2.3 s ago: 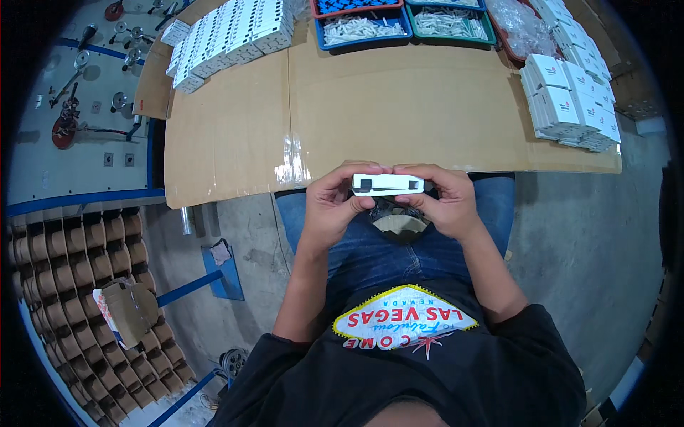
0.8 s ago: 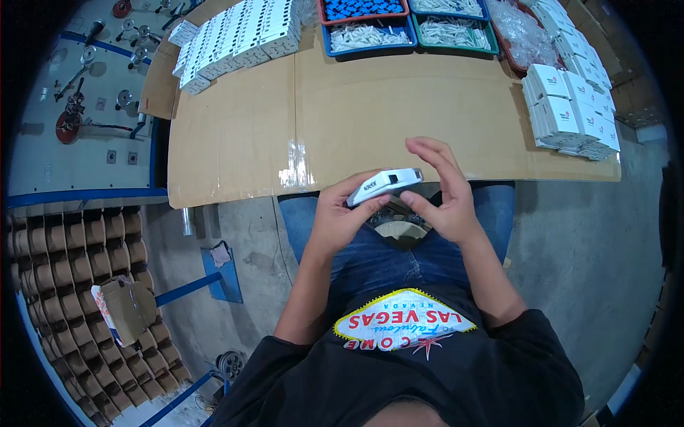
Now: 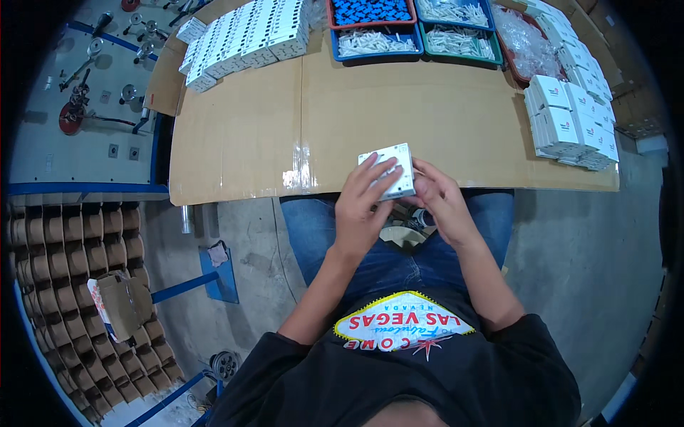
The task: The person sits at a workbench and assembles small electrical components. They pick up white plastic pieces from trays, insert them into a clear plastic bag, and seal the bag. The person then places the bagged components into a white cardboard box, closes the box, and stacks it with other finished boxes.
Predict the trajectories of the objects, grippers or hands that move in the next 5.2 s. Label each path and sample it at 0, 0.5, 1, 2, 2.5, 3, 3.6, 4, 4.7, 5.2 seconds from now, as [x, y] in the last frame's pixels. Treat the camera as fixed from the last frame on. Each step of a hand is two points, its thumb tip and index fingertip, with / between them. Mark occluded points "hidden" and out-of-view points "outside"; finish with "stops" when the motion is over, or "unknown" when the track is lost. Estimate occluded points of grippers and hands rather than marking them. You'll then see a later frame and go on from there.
white square plastic socket box: [387, 172] [433, 148] [405, 133] [352, 108] [233, 29] [195, 25] stops
left hand: [394, 198]/[400, 171] [372, 196]/[354, 216] [364, 201]/[354, 182] [261, 144]/[251, 137] [264, 143]/[252, 138] stops
right hand: [409, 183]/[410, 155] [454, 154]/[447, 142] unknown

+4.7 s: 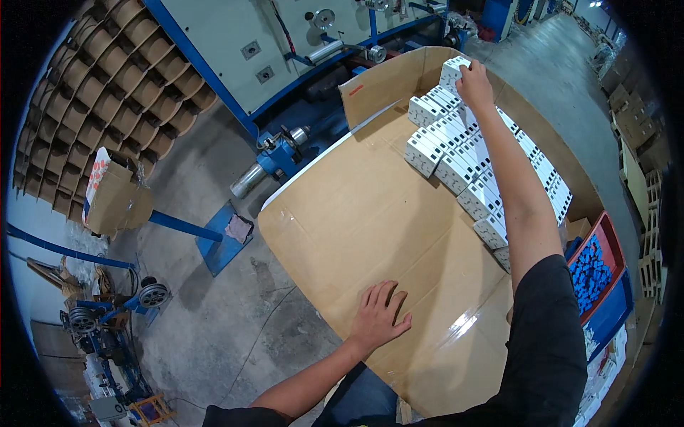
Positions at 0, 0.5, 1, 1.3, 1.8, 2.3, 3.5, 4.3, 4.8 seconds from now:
white square plastic socket box: hidden hidden hidden hidden hidden hidden [592, 398] [607, 379] outside
left hand: [410, 314]/[403, 294] [410, 313]/[403, 293] [408, 314]/[401, 293] [408, 309]/[403, 288] [405, 297]/[401, 276] [411, 376]/[413, 360] [396, 355]/[393, 336] [388, 356]/[387, 336] [457, 389]/[461, 375]
right hand: [462, 79]/[462, 69] [462, 80]/[464, 70] [446, 132]/[455, 118] [432, 329]/[432, 325] [451, 405]/[454, 396] outside/[454, 423] [594, 392]/[599, 394] [601, 381]/[611, 386] outside

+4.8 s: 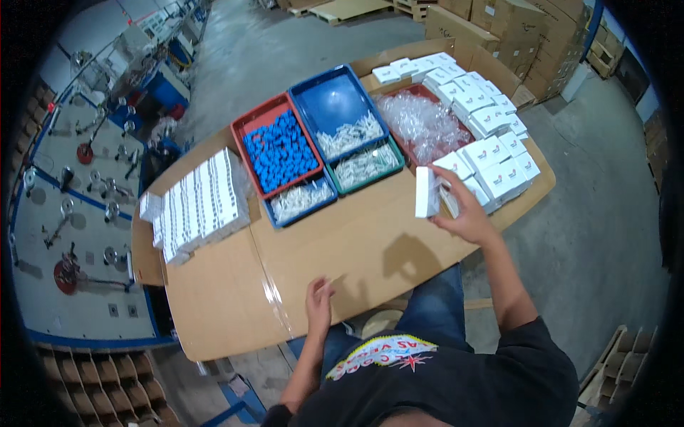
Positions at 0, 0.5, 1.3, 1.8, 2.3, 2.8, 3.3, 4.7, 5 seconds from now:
white square plastic socket box: [427, 192] [367, 280] [349, 286] [352, 287] [353, 288] [357, 282] stops
left hand: [327, 287]/[321, 278] [357, 272]/[375, 262] [341, 280]/[359, 275] [342, 280]/[361, 277] [343, 282]/[360, 279] [346, 279]/[347, 264] [336, 275]/[365, 272] [348, 281]/[356, 273] [374, 302]/[339, 270]
right hand: [435, 219]/[435, 168] [375, 305]/[363, 262] [358, 306]/[347, 269] [364, 303]/[352, 271] [366, 302]/[352, 273] [367, 271]/[355, 258] [355, 295]/[345, 269] [365, 279]/[352, 266] [362, 271]/[357, 268]

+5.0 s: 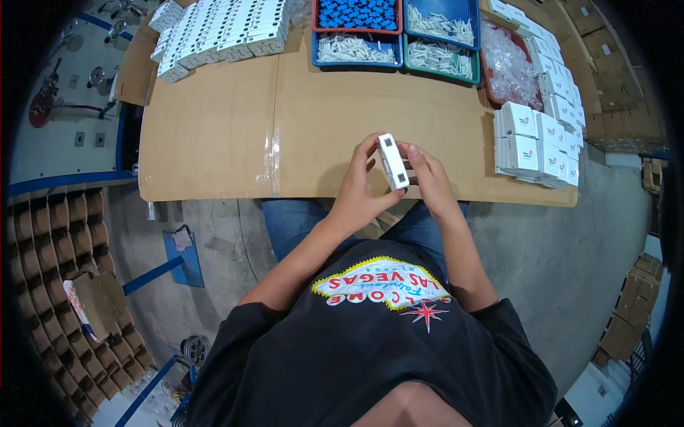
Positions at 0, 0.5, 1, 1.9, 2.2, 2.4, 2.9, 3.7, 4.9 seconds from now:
white square plastic socket box: [392, 162] [378, 163] [359, 160] [366, 165] [381, 163] [382, 161] [374, 161] stops
left hand: [402, 192]/[382, 135] [369, 147]/[392, 156] [353, 149]/[373, 158] [370, 162]/[362, 134] [366, 154]/[360, 133] [368, 148]/[389, 157] [368, 150]/[386, 154] [366, 152]/[375, 146] [362, 151]/[385, 153]
right hand: [406, 150]/[394, 146] [381, 180]/[385, 144] [370, 179]/[370, 152] [385, 163]/[378, 142] [386, 160]/[383, 134] [382, 172]/[383, 138] [383, 175]/[378, 145] [402, 158]/[381, 141] [369, 183]/[377, 143]

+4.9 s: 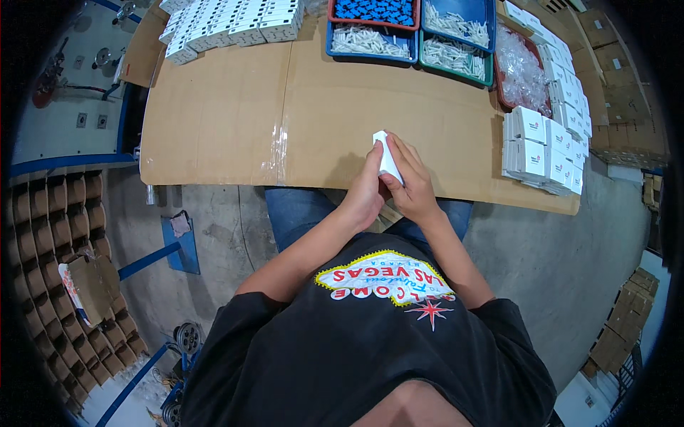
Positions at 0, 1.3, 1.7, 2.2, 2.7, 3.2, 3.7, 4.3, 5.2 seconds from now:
white square plastic socket box: [388, 158] [392, 155] [388, 161] [369, 155] [369, 161] [383, 162] [388, 160] stops
left hand: [374, 144]/[396, 148] [400, 185]/[378, 124] [367, 143]/[392, 148] [367, 147]/[383, 155] [365, 151]/[381, 156] [392, 168]/[371, 131] [380, 145]/[398, 156] [380, 149]/[398, 157] [390, 154]/[376, 130]
right hand: [379, 176]/[390, 137] [407, 152]/[392, 143] [392, 172]/[391, 134] [379, 175]/[379, 144] [380, 176]/[378, 148] [399, 155]/[392, 136] [389, 169]/[389, 134] [390, 171]/[389, 141] [405, 159]/[393, 133]

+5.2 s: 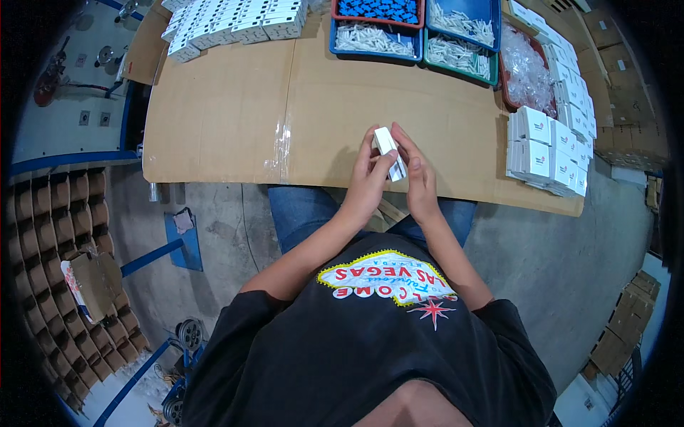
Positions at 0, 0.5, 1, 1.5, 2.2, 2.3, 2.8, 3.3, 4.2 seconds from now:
white square plastic socket box: [389, 154] [397, 156] [393, 157] [390, 160] [395, 154] [398, 158] [378, 155] [367, 151] [372, 156]
left hand: [393, 153]/[379, 129] [380, 146]/[395, 148] [387, 150]/[405, 160] [384, 149]/[404, 158] [400, 184]/[383, 125] [399, 183]/[389, 125] [372, 142]/[391, 153] [361, 144]/[382, 149] [355, 135]/[384, 151]
right hand: [409, 159]/[396, 131] [389, 168]/[395, 133] [393, 173]/[398, 139] [398, 169]/[397, 140] [407, 151]/[397, 136] [407, 152]/[396, 139] [386, 178]/[386, 144] [382, 170]/[379, 145] [409, 153]/[397, 151]

